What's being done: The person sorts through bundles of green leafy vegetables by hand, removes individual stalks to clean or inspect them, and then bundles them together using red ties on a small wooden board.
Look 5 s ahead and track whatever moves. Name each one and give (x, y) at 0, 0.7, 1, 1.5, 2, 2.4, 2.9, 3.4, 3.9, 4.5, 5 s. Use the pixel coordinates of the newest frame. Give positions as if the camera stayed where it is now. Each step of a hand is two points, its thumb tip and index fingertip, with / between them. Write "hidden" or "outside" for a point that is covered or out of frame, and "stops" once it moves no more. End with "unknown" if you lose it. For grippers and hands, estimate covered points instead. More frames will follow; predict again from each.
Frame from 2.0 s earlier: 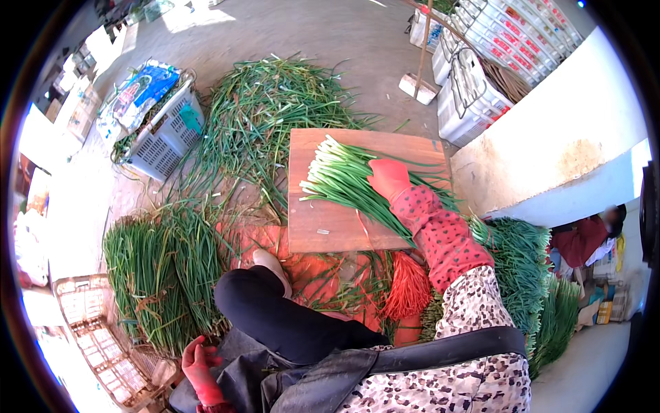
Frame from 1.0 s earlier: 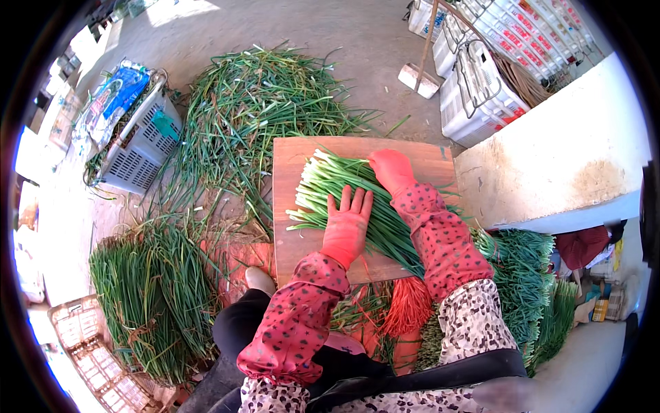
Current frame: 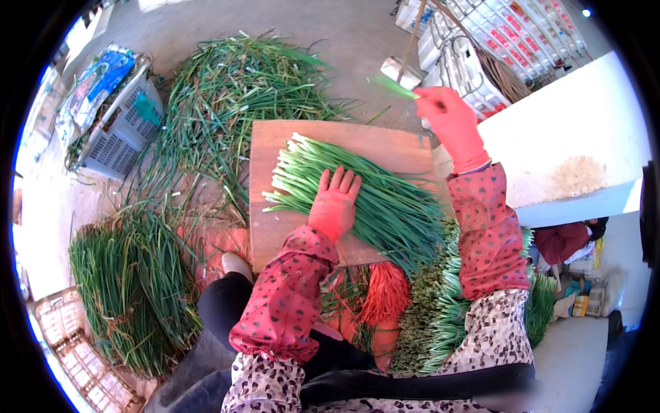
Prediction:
bundle of untrimmed green garlic stalks: (165, 271) (165, 271) (165, 271) (165, 271) (165, 271) (165, 271) (165, 271) (178, 269) (185, 261) (188, 257) (190, 255)
loose green leaf: hidden hidden hidden (301, 176) (295, 137) (275, 139) hidden hidden hidden hidden hidden
left hand: (352, 204)/(358, 177) (357, 208)/(360, 189) (358, 204)/(365, 179) (360, 210)/(366, 181) (362, 205)/(368, 183) (370, 197)/(373, 181) (278, 303)/(275, 292) (196, 325)/(184, 331) (221, 309)/(202, 313) (221, 291)/(209, 296) (195, 287)/(201, 295)
right hand: (425, 103)/(427, 108) (328, 174)/(331, 169) (319, 137)/(321, 135) (343, 168)/(350, 169) (327, 134)/(321, 135) (276, 115)/(275, 118) (168, 195)/(176, 183) (205, 300)/(219, 301) (210, 280)/(217, 281) (205, 258)/(209, 273) (201, 241)/(205, 252)

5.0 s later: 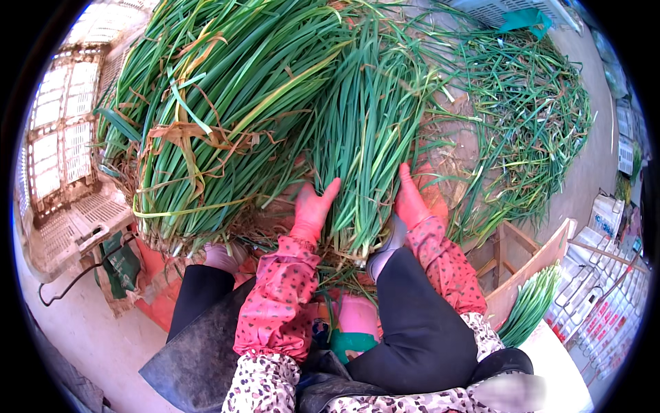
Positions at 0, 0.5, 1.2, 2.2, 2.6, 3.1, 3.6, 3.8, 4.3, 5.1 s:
bundle of untrimmed green garlic stalks: (366, 145) (467, 131) (364, 152) (379, 153) stops
handful of peeled green garlic stalks: hidden hidden hidden (389, 157) (405, 178) (381, 205) (377, 211) (372, 223) (299, 175) (341, 161)
left hand: (338, 184)/(318, 185) (436, 235)/(400, 185) (376, 222)/(380, 194) (379, 172)/(376, 152) (413, 183)/(415, 172) (386, 178)/(404, 188) (395, 199)/(395, 199) (398, 214)/(399, 210) (312, 157)/(313, 143) (366, 154)/(363, 147)
right hand: (407, 163)/(382, 164) (396, 140)/(374, 145) (427, 148)/(419, 150) (417, 121)/(417, 127) (493, 111)/(487, 113) (405, 160)/(397, 156) (435, 158)/(428, 149) (426, 151)/(421, 150) (375, 132)/(370, 131) (373, 156)/(375, 148)

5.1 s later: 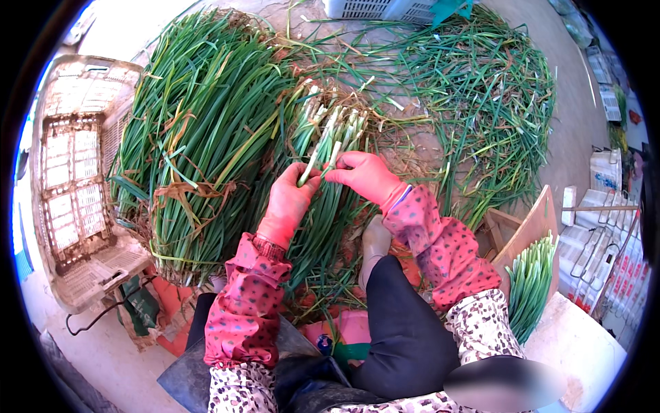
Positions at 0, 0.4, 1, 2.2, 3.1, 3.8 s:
handful of peeled green garlic stalks: (302, 188) (301, 196) (308, 191) (353, 200) (327, 236) (303, 249)
left hand: (321, 178)/(319, 172) (322, 185)/(323, 188) (322, 186)/(309, 157) (378, 201)/(371, 194) (335, 200)/(346, 203) (320, 234)/(323, 234)
right hand: (329, 178)/(333, 171) (344, 167)/(336, 163) (317, 181)/(321, 174) (368, 128)/(357, 141) (330, 187)/(321, 163) (401, 163)/(404, 165)

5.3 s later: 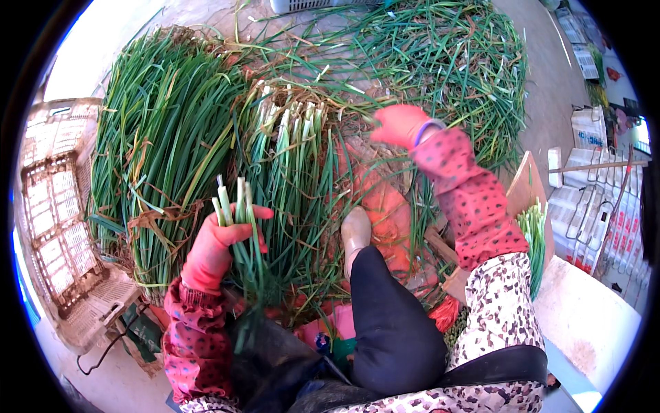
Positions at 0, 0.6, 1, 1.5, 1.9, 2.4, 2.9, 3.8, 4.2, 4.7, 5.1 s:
handful of peeled green garlic stalks: (245, 248) (277, 220) (303, 241) (256, 271) (299, 229) (272, 260) (253, 240) (212, 251) (259, 276) (268, 238) (274, 233)
left hand: (252, 229)/(266, 214) (281, 188)/(288, 185) (317, 206)/(319, 195) (254, 236)/(262, 231) (315, 198)/(318, 192) (284, 231)/(288, 229) (262, 202)/(260, 196) (205, 241)/(224, 228) (268, 254)/(269, 240) (284, 197)/(284, 191) (290, 202)/(293, 185)
right hand: (369, 133)/(373, 132) (336, 137)/(338, 138) (343, 95)/(336, 97) (341, 193)/(341, 190) (315, 184)/(311, 181) (296, 125)/(308, 127) (299, 129)/(298, 131) (385, 145)/(391, 138) (292, 152)/(296, 148) (318, 148)/(308, 147) (296, 192)/(292, 193)

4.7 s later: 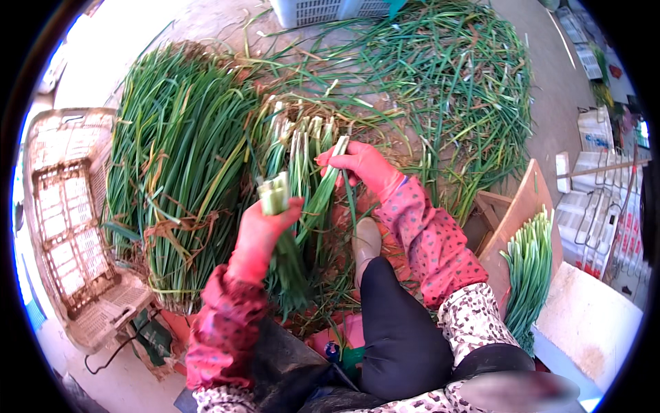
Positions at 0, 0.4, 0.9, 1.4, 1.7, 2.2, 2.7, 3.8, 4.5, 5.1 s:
handful of peeled green garlic stalks: (284, 248) (289, 243) (270, 262) (274, 238) (245, 238) (232, 239) (256, 279) (288, 234) (301, 225) (312, 215)
left hand: (299, 209)/(299, 202) (305, 213)/(307, 196) (272, 229)/(280, 214) (272, 189)/(277, 179) (215, 190)/(223, 179) (209, 214)/(220, 198) (254, 242)/(254, 240) (283, 193)/(282, 191) (306, 210)/(300, 204) (308, 208)/(302, 202)
right hand: (332, 161)/(321, 160) (311, 204)/(306, 204) (358, 130)/(354, 116) (270, 173)/(268, 148) (326, 252)/(331, 250) (284, 283)/(275, 265) (304, 177)/(322, 175) (434, 122)/(444, 116) (316, 147)/(323, 142) (399, 88)/(402, 83)

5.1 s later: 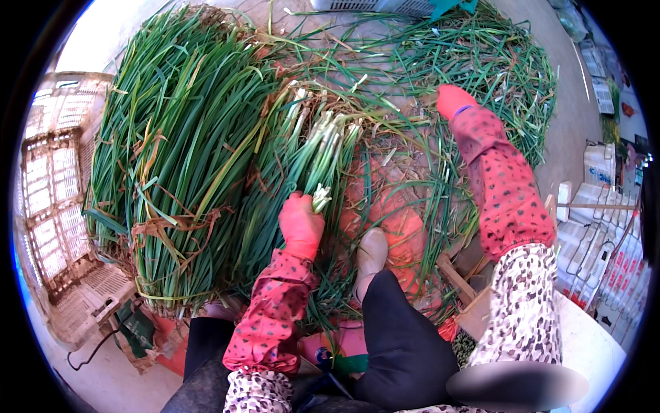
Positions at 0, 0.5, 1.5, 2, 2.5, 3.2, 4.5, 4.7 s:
handful of peeled green garlic stalks: (318, 217) (300, 254) (298, 244) (278, 258) (311, 248) (300, 252) (299, 250) (307, 252)
left hand: (314, 209)/(309, 202) (313, 237)/(307, 228) (305, 212)/(304, 193) (275, 224)/(275, 220) (319, 229)/(319, 212) (311, 224)/(312, 204) (309, 228)/(315, 206) (309, 220)/(314, 205)
right hand: (428, 96)/(431, 91) (321, 163)/(319, 160) (307, 202)/(315, 202) (411, 128)/(420, 106) (346, 150)/(346, 152) (315, 183)/(327, 181) (394, 145)/(402, 119) (287, 208)/(292, 178)

